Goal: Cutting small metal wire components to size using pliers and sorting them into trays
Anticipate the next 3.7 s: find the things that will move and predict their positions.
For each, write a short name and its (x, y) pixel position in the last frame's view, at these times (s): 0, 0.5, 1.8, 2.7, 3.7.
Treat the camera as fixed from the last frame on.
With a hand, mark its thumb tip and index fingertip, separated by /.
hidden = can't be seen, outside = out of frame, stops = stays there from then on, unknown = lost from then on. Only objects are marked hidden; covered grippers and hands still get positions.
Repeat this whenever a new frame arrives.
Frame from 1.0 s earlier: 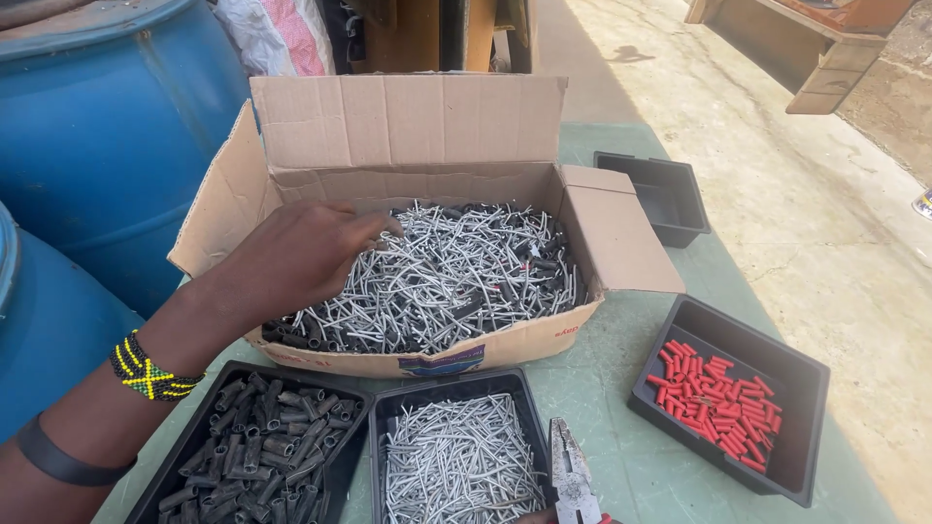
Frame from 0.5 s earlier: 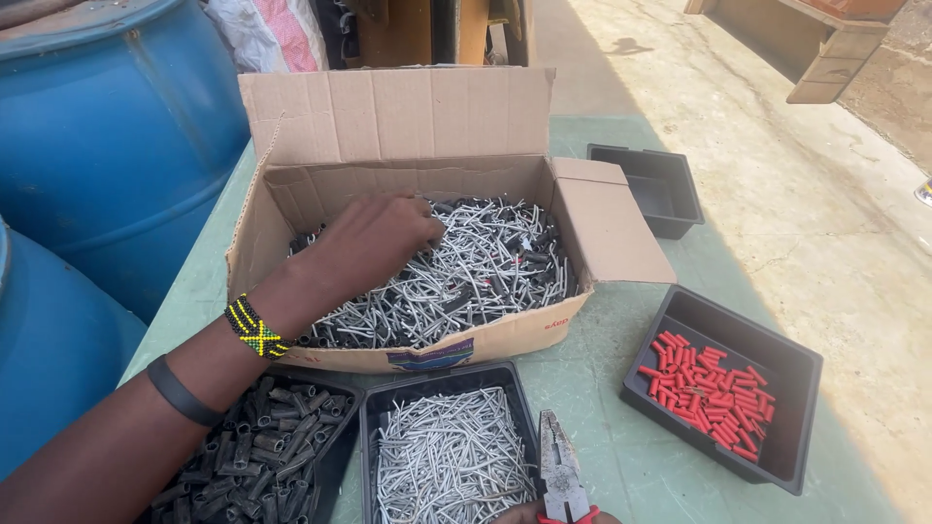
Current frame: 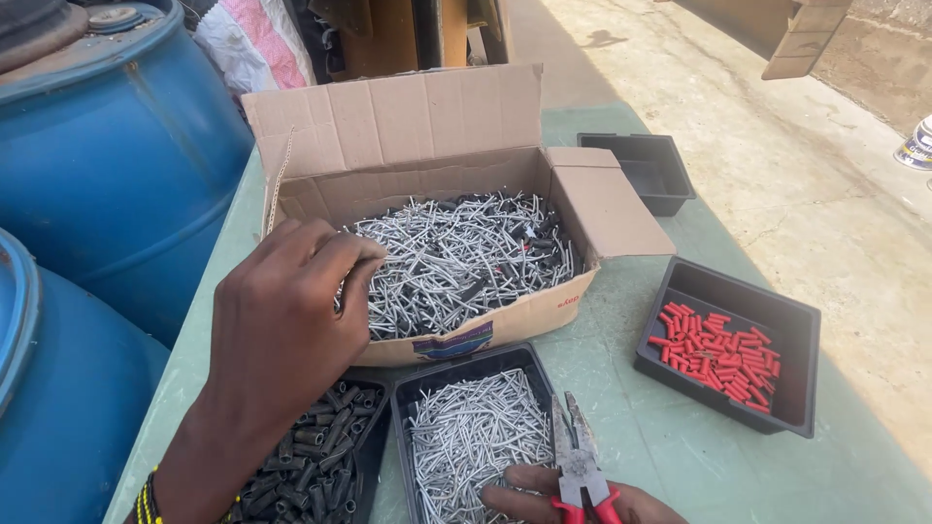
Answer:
red-handled pliers: (581, 475) (582, 493) (515, 486) (491, 493) (517, 497)
long silver wire piece: (277, 192) (412, 370) (468, 455) (448, 471) (427, 435)
left hand: (360, 257)/(371, 256) (342, 383)/(349, 380) (441, 440)/(458, 446) (424, 459)/(430, 469) (465, 447)/(481, 456)
right hand: (569, 493)/(509, 476) outside (511, 508)/outside outside/(418, 507) outside/(459, 515)

